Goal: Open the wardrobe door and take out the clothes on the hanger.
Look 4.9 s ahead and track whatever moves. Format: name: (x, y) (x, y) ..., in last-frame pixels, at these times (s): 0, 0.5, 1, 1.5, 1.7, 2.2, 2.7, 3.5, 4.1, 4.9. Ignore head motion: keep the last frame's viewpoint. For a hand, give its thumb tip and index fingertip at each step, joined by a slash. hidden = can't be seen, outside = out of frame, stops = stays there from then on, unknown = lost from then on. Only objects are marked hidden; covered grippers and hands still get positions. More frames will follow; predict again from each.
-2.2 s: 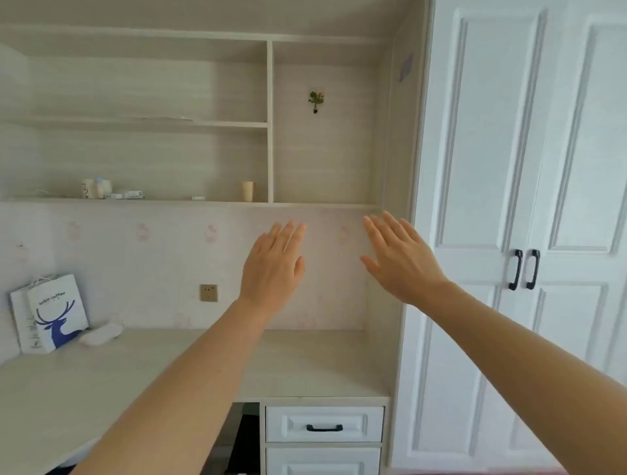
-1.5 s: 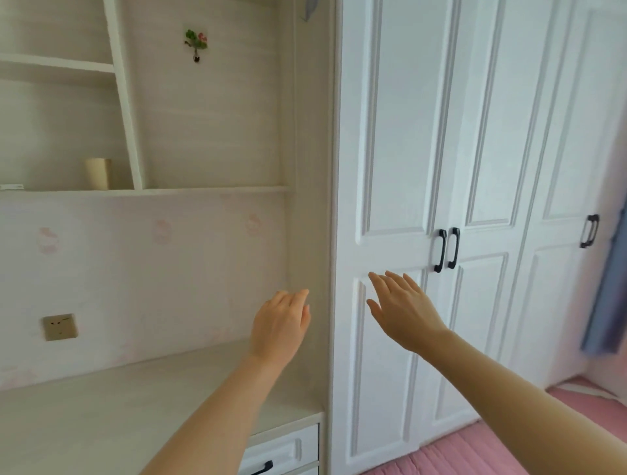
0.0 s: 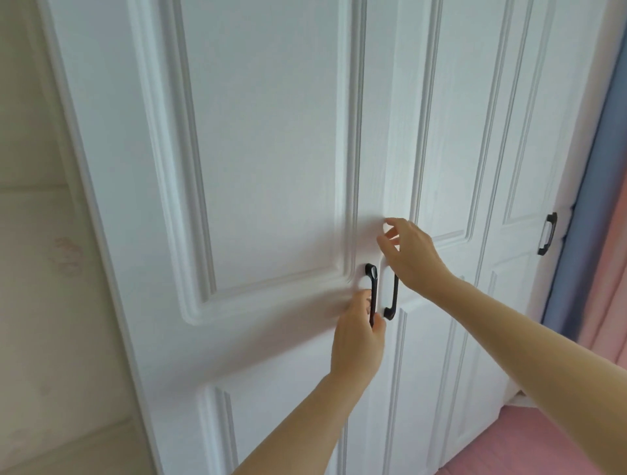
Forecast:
white wardrobe door with black handle: (260, 274) (260, 275) (281, 277) (300, 299) (301, 315) (261, 331) (227, 331) (171, 331) (146, 320) outside
left hand: (376, 311)/(377, 296) (371, 308)/(380, 298) (395, 336)/(409, 326) (448, 458)/(475, 446) outside unknown
right hand: (381, 233)/(385, 220) (382, 211)/(381, 208) (407, 222)/(413, 220) (495, 278)/(507, 266) (538, 344)/(553, 314) unknown

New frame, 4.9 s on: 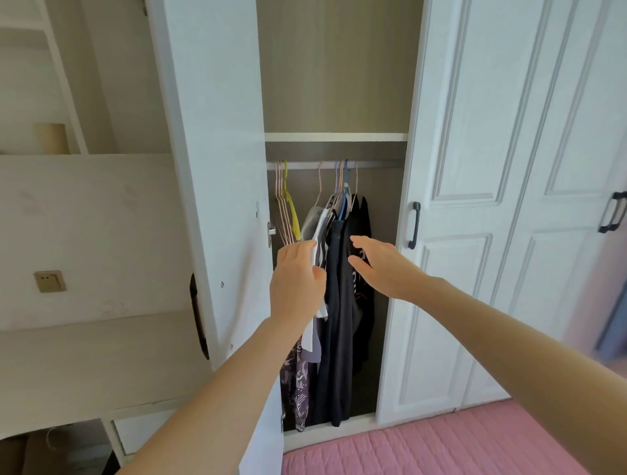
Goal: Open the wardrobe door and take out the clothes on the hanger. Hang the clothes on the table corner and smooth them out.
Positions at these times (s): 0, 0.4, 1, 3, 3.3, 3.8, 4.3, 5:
camouflage jacket with gray lining on pink hanger: (297, 357) (297, 357) (297, 357) (326, 259) (333, 275) (354, 315) (367, 429) outside
white shirt on blue hanger: (311, 328) (311, 328) (311, 328) (352, 257) (361, 269) (399, 310) (462, 439) outside
left hand: (315, 263)/(315, 240) (318, 233)/(320, 227) (310, 227)/(311, 222) (324, 186)/(324, 188) (332, 200)/(332, 202) (341, 218)/(339, 205) (360, 269)/(356, 262) outside
right hand: (350, 255)/(351, 235) (339, 226)/(342, 219) (322, 225)/(318, 215) (341, 190)/(337, 187) (351, 205)/(341, 201) (373, 222)/(358, 216) (389, 267)/(370, 273) outside

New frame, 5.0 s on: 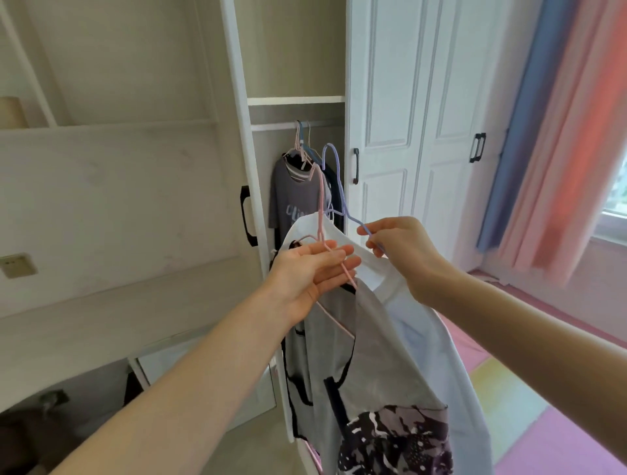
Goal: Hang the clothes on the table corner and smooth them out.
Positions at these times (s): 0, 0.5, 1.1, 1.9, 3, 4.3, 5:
camouflage jacket with gray lining on pink hanger: (358, 392) outside outside outside outside outside outside
white shirt on blue hanger: (436, 367) outside outside outside outside hidden outside
left hand: (346, 257)/(341, 247) (349, 290)/(340, 273) (239, 401)/(238, 378) outside outside outside outside
right hand: (380, 242)/(357, 235) (413, 276)/(387, 266) (335, 349)/(309, 369) outside outside outside outside

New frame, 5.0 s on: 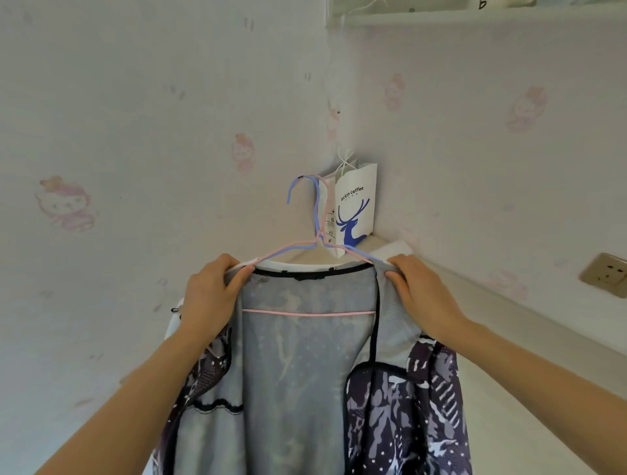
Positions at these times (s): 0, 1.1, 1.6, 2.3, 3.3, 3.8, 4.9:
camouflage jacket with gray lining on pink hanger: (309, 382) (330, 320) (328, 321) (329, 328) (322, 398) (321, 445) (321, 445)
white shirt on blue hanger: (171, 333) (224, 327) (220, 325) (215, 335) (215, 335) (215, 335) hidden
left hand: (246, 264)/(239, 277) (292, 266)/(289, 271) (289, 273)/(287, 276) (297, 297)/(289, 284) (339, 470)/(342, 441) outside unknown
right hand: (388, 271)/(388, 271) (361, 263)/(363, 266) (357, 266)/(359, 267) (357, 284)/(359, 271) outside/(395, 466) outside unknown

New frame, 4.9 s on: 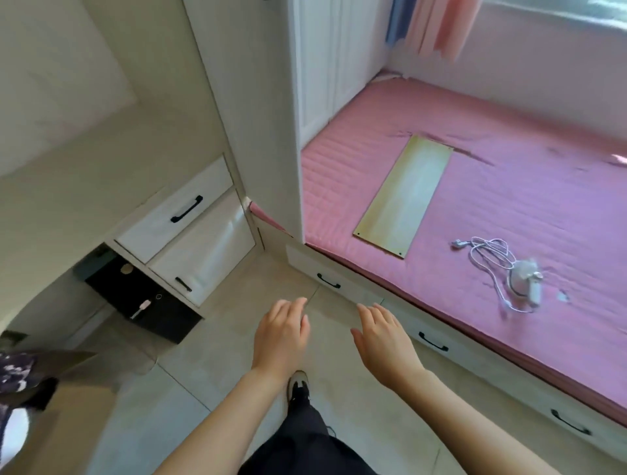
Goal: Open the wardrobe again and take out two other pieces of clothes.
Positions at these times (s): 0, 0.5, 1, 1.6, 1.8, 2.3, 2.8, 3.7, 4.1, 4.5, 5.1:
gray-purple lettered T-shirt on pink hanger: hidden hidden (230, 8) (230, 8) (230, 8) (230, 8) (230, 8) (235, 10) (230, 19) (226, 28) (203, 21)
white shirt with black stripes on pink hanger: hidden (263, 3) (263, 3) (263, 3) (263, 3) (263, 3) (263, 3) (263, 1) outside outside outside
left hand: (304, 316)/(304, 306) (324, 225)/(325, 215) (340, 166)/(338, 158) (330, 87)/(324, 81) (317, 50)/(310, 44) outside outside outside outside outside outside
right hand: (351, 327)/(359, 300) (372, 241)/(377, 229) (372, 167)/(375, 157) (371, 96)/(369, 86) (360, 65)/(357, 53) outside outside outside outside outside outside

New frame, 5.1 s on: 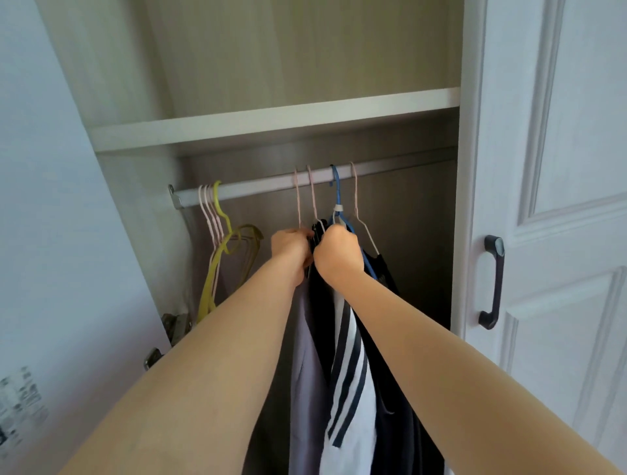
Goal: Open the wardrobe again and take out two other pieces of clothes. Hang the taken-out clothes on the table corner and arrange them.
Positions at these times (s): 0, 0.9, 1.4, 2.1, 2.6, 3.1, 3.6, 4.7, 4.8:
gray-purple lettered T-shirt on pink hanger: (307, 382) outside outside hidden hidden hidden hidden hidden hidden
white shirt with black stripes on pink hanger: (348, 382) (416, 451) outside hidden hidden hidden hidden hidden hidden
left hand: (311, 233)/(316, 237) (303, 282)/(322, 289) outside/(384, 468) unknown
right hand: (326, 244)/(325, 243) (377, 279)/(385, 305) outside unknown

